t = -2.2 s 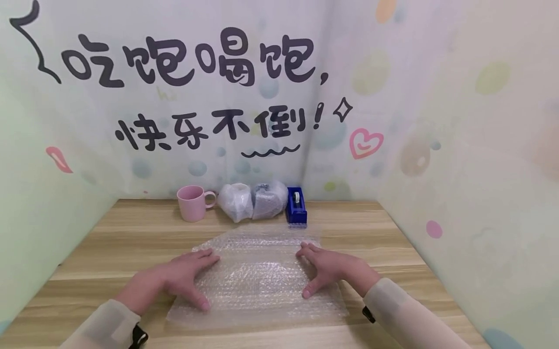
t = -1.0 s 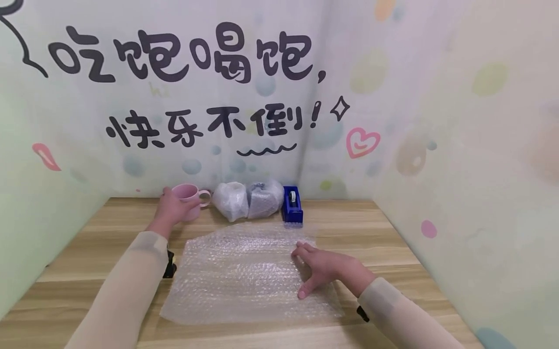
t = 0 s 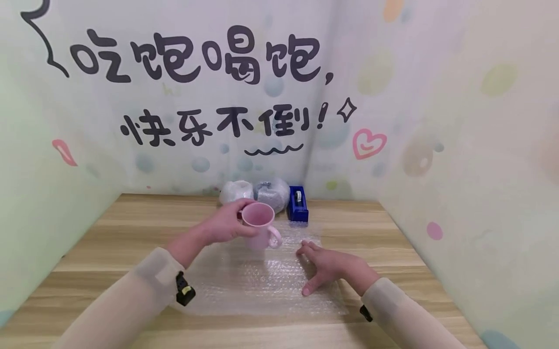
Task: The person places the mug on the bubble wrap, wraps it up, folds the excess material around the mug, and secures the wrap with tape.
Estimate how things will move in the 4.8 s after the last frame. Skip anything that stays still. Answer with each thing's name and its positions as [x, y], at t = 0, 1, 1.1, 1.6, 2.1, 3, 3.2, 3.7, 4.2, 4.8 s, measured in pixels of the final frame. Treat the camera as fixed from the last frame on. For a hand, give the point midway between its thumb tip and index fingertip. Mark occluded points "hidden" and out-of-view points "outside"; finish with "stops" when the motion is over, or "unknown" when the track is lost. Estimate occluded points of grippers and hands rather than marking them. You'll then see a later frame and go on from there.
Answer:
pink mug: [259, 226] [268, 244] stops
left hand: [257, 218] [268, 239] [268, 240] [268, 242] [267, 242] [267, 241] [268, 241] [244, 223] [205, 240] [256, 229]
right hand: [299, 271] [298, 272] [298, 271] [302, 253] [314, 232] [276, 236] [276, 240] stops

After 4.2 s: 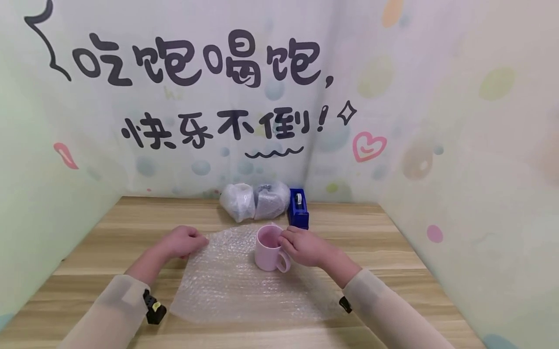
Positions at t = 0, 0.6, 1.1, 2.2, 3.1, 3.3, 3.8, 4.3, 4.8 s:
bubble wrap sheet: [257, 277] [269, 281] [270, 279] [276, 280] [278, 279] [278, 279] [276, 273] [278, 267] [269, 255]
left hand: [205, 243] [257, 232] [265, 244] [265, 242] [269, 235] stops
right hand: [279, 243] [280, 243] [279, 241] [273, 246] [273, 248] [273, 246] [274, 311] [271, 303] [264, 239]

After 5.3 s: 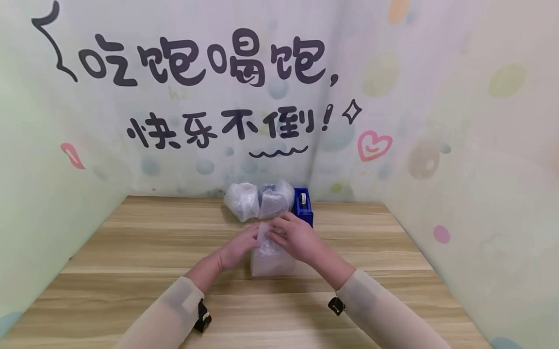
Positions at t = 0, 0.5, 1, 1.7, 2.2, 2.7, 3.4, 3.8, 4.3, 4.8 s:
bubble wrap sheet: [272, 253] [271, 253] [271, 256] [272, 256] [281, 261] [272, 262] [274, 260] [273, 254] stops
right hand: [267, 232] [273, 248] [271, 256] [269, 253] [282, 244] [277, 250] [272, 298] [277, 248] [278, 240] [274, 245]

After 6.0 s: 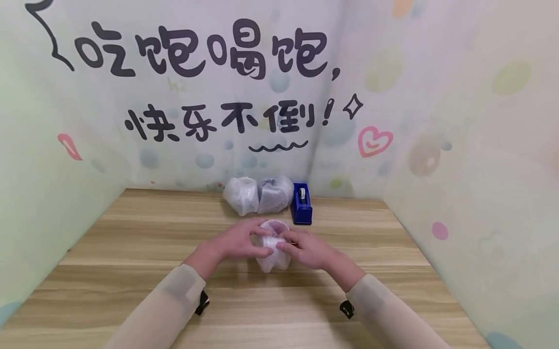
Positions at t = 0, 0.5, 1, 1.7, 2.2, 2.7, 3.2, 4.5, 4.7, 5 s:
right hand: [276, 244] [277, 243] [299, 209] [303, 204] [302, 200] [302, 201] [302, 202] [306, 214] stops

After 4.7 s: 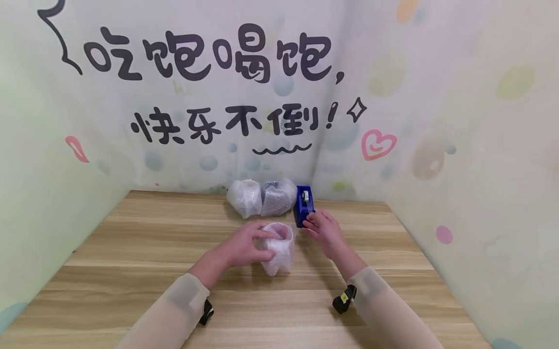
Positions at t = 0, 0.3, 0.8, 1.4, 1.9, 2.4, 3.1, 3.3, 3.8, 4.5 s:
strip of clear tape: [308, 210] [309, 211] [310, 212] [309, 228] [306, 230] [306, 232] [306, 224] [307, 224] [306, 225] [306, 220]
right hand: [311, 216] [312, 218] [311, 220] [307, 246] [303, 253] [309, 246] [304, 216] [304, 217] [304, 222] [303, 213]

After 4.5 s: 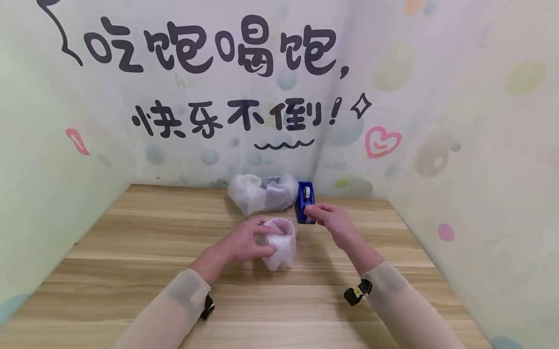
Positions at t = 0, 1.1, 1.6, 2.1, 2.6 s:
strip of clear tape: [307, 217] [283, 213] [279, 221] [278, 226] [279, 235]
left hand: [275, 241] [281, 241] [282, 242] [282, 243] [276, 216]
right hand: [305, 210] [279, 204] [277, 213] [276, 219] [281, 239]

